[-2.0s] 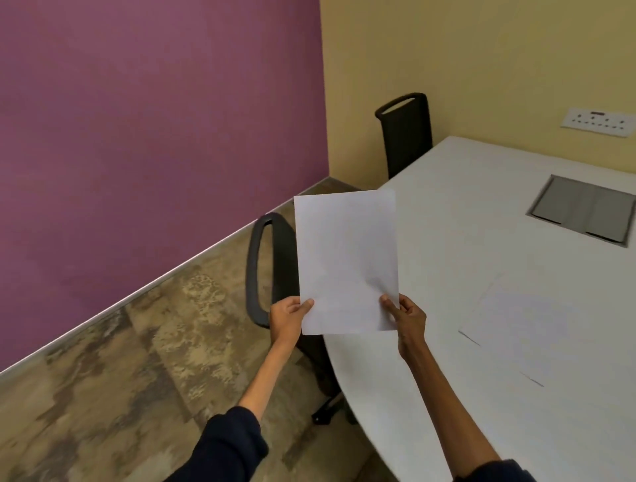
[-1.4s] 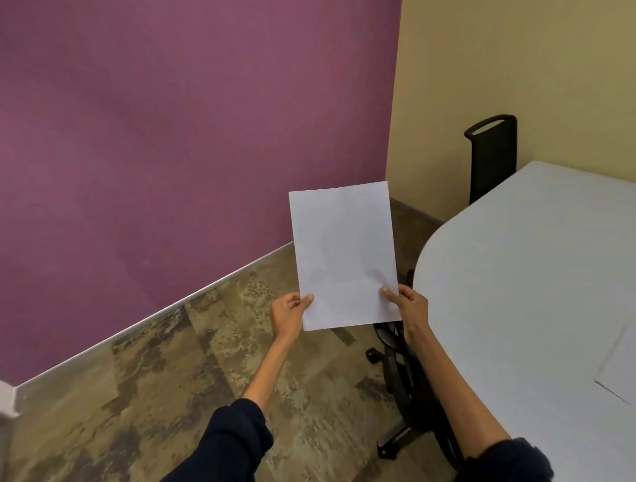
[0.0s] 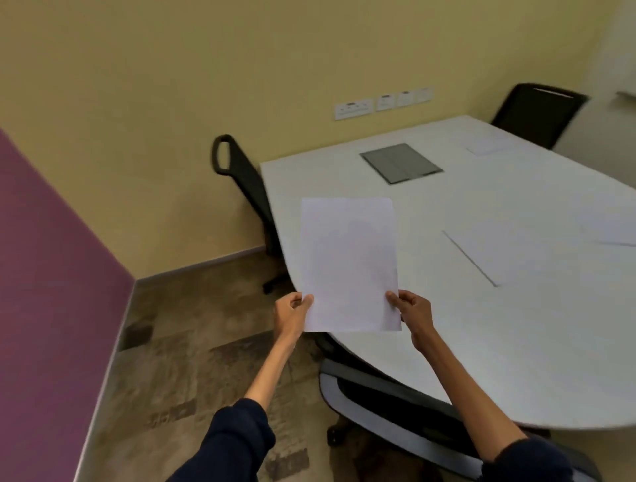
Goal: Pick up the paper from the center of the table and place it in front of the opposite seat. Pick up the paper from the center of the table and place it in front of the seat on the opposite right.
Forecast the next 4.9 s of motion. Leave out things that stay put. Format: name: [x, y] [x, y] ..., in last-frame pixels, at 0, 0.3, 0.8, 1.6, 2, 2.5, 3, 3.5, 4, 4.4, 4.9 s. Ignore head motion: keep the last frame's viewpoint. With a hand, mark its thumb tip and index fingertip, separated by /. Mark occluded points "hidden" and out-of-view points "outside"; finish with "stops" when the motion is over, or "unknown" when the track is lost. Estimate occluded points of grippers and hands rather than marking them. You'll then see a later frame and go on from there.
white paper sheet: [350, 264] [408, 284] [433, 312] [438, 329] [438, 328] stops
left hand: [310, 299]/[310, 309] [368, 300]/[361, 308] [396, 317]/[383, 319] [403, 332]/[388, 329] [420, 342]/[416, 309] [422, 338]/[417, 304] [450, 291]/[444, 273] [524, 296]/[515, 279] [600, 323]/[589, 310] [588, 292]/[580, 288] [540, 269]/[515, 274]
right hand: [387, 295]/[387, 298] [441, 315]/[441, 317] [462, 346]/[463, 350] [465, 359]/[483, 361] [441, 353]/[462, 334] [442, 351]/[463, 333] [486, 315]/[510, 309] [604, 323]/[635, 314] outside outside [623, 263]/[620, 264]

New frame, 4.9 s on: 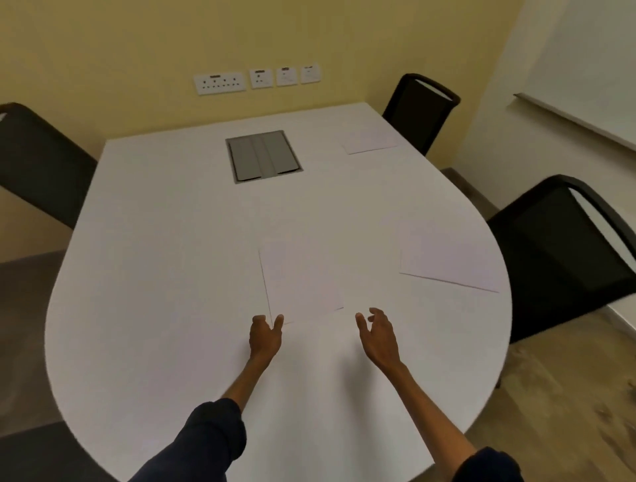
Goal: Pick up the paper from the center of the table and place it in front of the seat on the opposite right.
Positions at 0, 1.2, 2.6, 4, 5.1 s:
white paper sheet: [298, 278] [295, 273] [105, 395] outside outside
left hand: [280, 317]/[265, 318] [283, 309]/[282, 306] [43, 472]/[51, 468] outside outside
right hand: [360, 316]/[371, 311] [335, 289]/[336, 290] [134, 371]/[143, 368] outside outside

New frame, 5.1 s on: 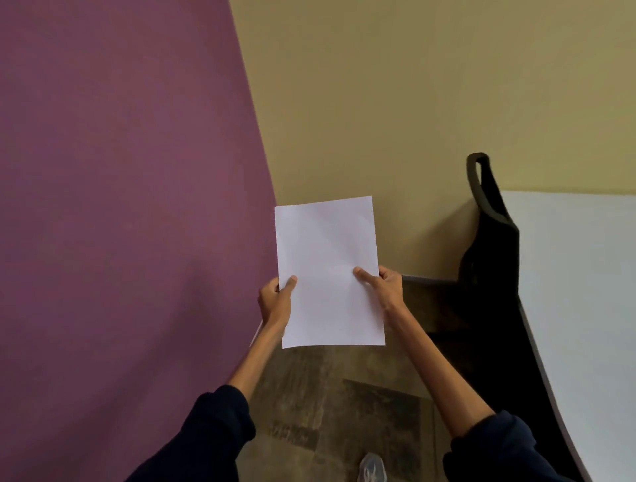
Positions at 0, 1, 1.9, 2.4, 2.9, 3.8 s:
white paper sheet: [329, 272] [460, 135] [586, 194] [580, 229] [570, 247] [565, 250]
left hand: [295, 280]/[292, 290] [439, 129]/[429, 141] [564, 178]/[565, 182] [571, 212]/[579, 209] [558, 231]/[570, 228] [551, 243]/[575, 238]
right hand: [355, 270]/[357, 273] [478, 139]/[478, 147] [594, 205]/[602, 207] [591, 241]/[592, 244] [577, 258]/[574, 262] [561, 253]/[594, 268]

